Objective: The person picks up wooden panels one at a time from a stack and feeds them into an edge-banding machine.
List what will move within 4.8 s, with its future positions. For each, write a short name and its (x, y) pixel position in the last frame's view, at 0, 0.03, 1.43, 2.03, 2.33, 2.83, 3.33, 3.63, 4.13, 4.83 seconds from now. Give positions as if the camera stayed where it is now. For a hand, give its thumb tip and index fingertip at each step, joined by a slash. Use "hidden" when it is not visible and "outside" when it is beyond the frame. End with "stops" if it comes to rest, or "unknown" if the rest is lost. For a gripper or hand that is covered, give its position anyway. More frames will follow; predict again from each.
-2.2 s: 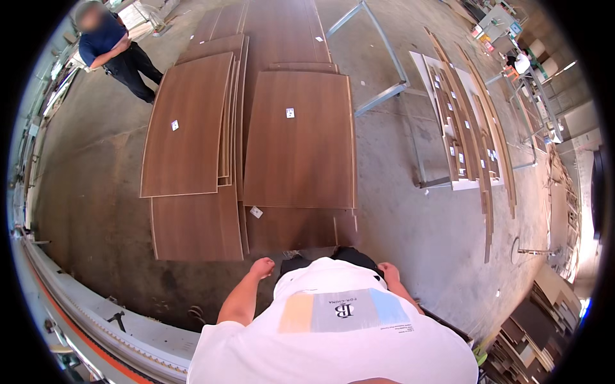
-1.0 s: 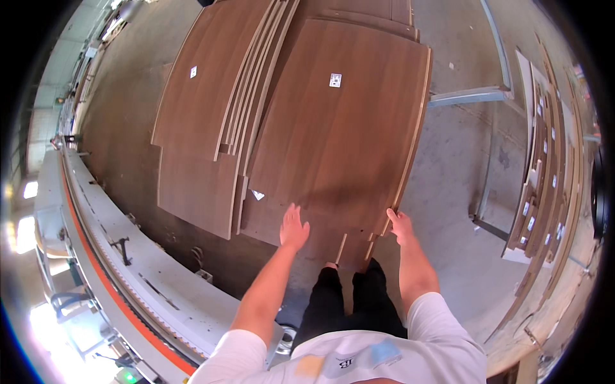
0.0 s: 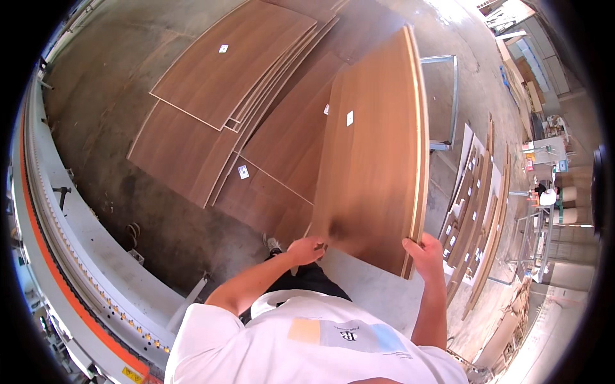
wide brown wooden panel: (373, 154) (372, 153) (321, 250) (265, 331) (255, 353) (244, 364) (221, 351) (199, 339) (152, 260) (152, 260)
left hand: (322, 251)/(322, 240) (323, 251)/(323, 240) (338, 291)/(337, 286) (318, 362)/(309, 352) (299, 374)/(294, 367) (294, 375)/(295, 366) (271, 368)/(274, 359) (249, 362)/(253, 352) (305, 324)/(307, 321) (290, 283)/(291, 281)
right hand: (408, 242)/(409, 241) (407, 246)/(409, 243) (420, 242)/(415, 245) (376, 258)/(369, 257) (342, 285)/(338, 282) (316, 315)/(318, 306) (287, 301)/(289, 292) (274, 293)/(275, 285) (358, 271)/(359, 271) (341, 221)/(344, 226)

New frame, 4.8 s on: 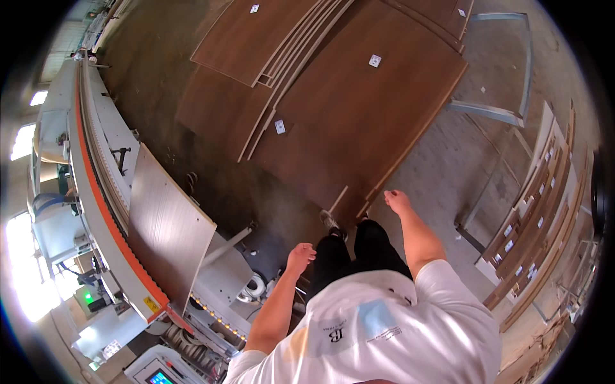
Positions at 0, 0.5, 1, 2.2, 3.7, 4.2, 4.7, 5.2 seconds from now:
wide brown wooden panel: (353, 104) (353, 104) (370, 103) (358, 152) (288, 294) (265, 320) (245, 323) (239, 329)
left hand: (309, 247)/(313, 246) (322, 182)/(319, 175) (319, 177)/(319, 157) (359, 235)/(364, 219) (321, 313)/(319, 303) (303, 339)/(299, 327) (292, 340)/(295, 333) (283, 344)/(288, 334)
right hand: (386, 191)/(389, 197) (394, 181)/(395, 184) (410, 202)/(410, 204) (410, 297)/(417, 297) (439, 251)/(436, 249) (369, 263)/(374, 260) (328, 281)/(346, 270) (319, 286)/(331, 273)

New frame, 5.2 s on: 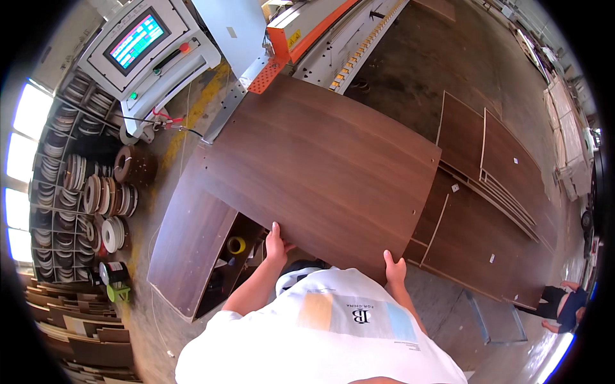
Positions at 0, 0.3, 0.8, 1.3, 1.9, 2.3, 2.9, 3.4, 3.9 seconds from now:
wide brown wooden panel: (322, 171) (328, 159) (363, 138) (428, 7) stops
left hand: (276, 223)/(286, 225) (285, 203)/(296, 206) (303, 162)/(312, 166) (347, 217)/(347, 218) (352, 247)/(350, 248) (365, 247)/(361, 247) (389, 244)/(385, 244) (360, 213)/(356, 212) (363, 233)/(361, 234)
right hand: (386, 251)/(391, 257) (396, 234)/(398, 239) (415, 222)/(415, 227) (559, 242)/(564, 245) (548, 241)/(550, 240) (404, 310)/(400, 307) (419, 288)/(412, 291) (397, 291)/(392, 293) (414, 272)/(406, 274)

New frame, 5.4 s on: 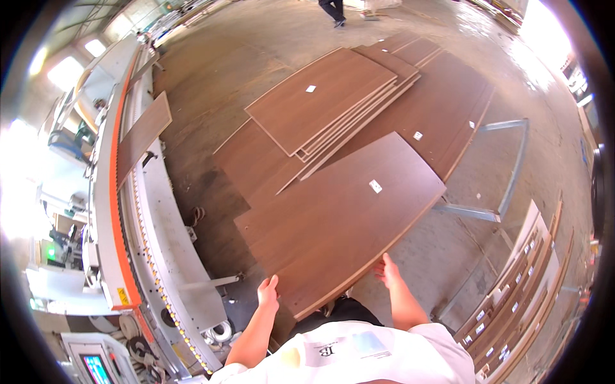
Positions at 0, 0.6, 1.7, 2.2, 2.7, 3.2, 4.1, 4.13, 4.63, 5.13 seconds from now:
long brown grooved panel: (338, 219) (275, 291) (218, 325) (208, 322) (202, 303) (168, 230) stops
support rail with yellow rollers: (142, 230) (142, 230) (142, 230) (142, 230) (142, 230) (138, 233) (179, 270) (180, 267) (169, 251) (168, 271)
left hand: (276, 275)/(277, 276) (201, 350)/(210, 353) (204, 362)/(193, 359) (189, 358)/(180, 355) (181, 346)/(173, 342) (206, 347)/(197, 343) (222, 341)/(218, 334) (223, 340)/(219, 333) (220, 339)/(216, 335) (228, 354)/(213, 352)
right hand: (385, 253)/(377, 259) (380, 261)/(372, 260) (316, 318)/(316, 318) (298, 318)/(303, 318) (275, 305)/(281, 303) (272, 310)/(277, 305) (344, 331)/(344, 329) (343, 330)/(343, 329) (353, 322)/(356, 326) (356, 310)/(358, 314)

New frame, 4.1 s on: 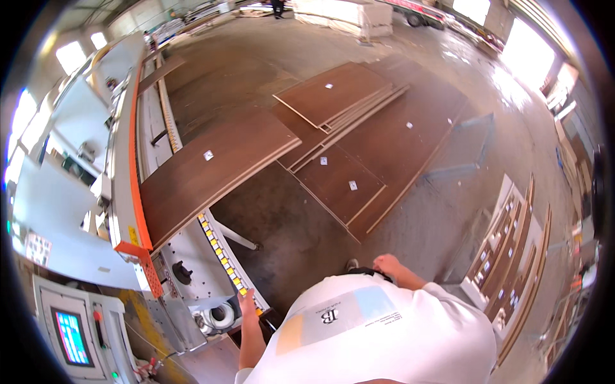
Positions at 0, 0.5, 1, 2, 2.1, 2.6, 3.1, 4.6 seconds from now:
small brown grooved panel: (352, 192) (352, 192) (352, 192) (352, 192) (352, 192) (350, 195) (342, 182) (219, 289)
support rail with yellow rollers: (202, 219) (195, 199) (194, 213) (187, 202) stops
left hand: (250, 291)/(242, 288) (247, 290)/(239, 291) (257, 305)/(239, 305) (335, 222)/(334, 229) (340, 219)/(334, 228) (343, 226)/(334, 231) (338, 204)/(338, 207) (195, 372)/(193, 371)
right hand: (374, 262)/(372, 264) (381, 254)/(383, 261) (381, 245)/(381, 251) (410, 279)/(409, 285) (412, 289)/(410, 295) (399, 279)/(398, 285) (404, 248)/(403, 252) (243, 268)/(253, 270)

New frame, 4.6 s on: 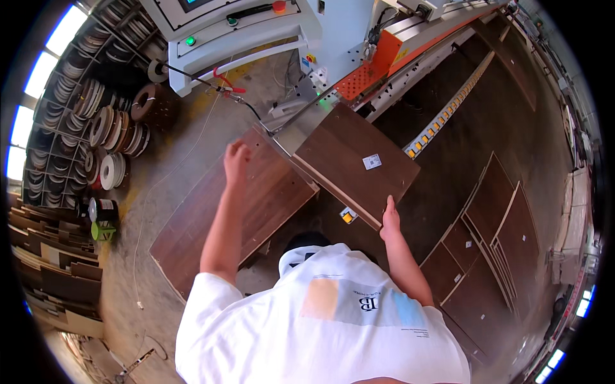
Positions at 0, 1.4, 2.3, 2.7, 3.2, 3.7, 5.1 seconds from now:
small brown grooved panel: (357, 163) (355, 165) (357, 165) (358, 164) (357, 165) (358, 162) (362, 135)
air blow gun with long nozzle and hose: (219, 89) (280, 189) (244, 219) (331, 209) (265, 206) (254, 200) (302, 210)
left hand: (244, 148)/(243, 142) (279, 200)/(269, 195) (243, 230)/(233, 228) (324, 213)/(316, 203) (267, 215)/(258, 209) (258, 212)/(253, 217) (304, 225)/(301, 222)
right hand: (392, 197)/(384, 200) (384, 214)/(389, 213) (384, 215)/(393, 211) (385, 216)/(388, 213) (383, 214)/(378, 217) (393, 209)/(385, 213) (366, 196)/(377, 202)

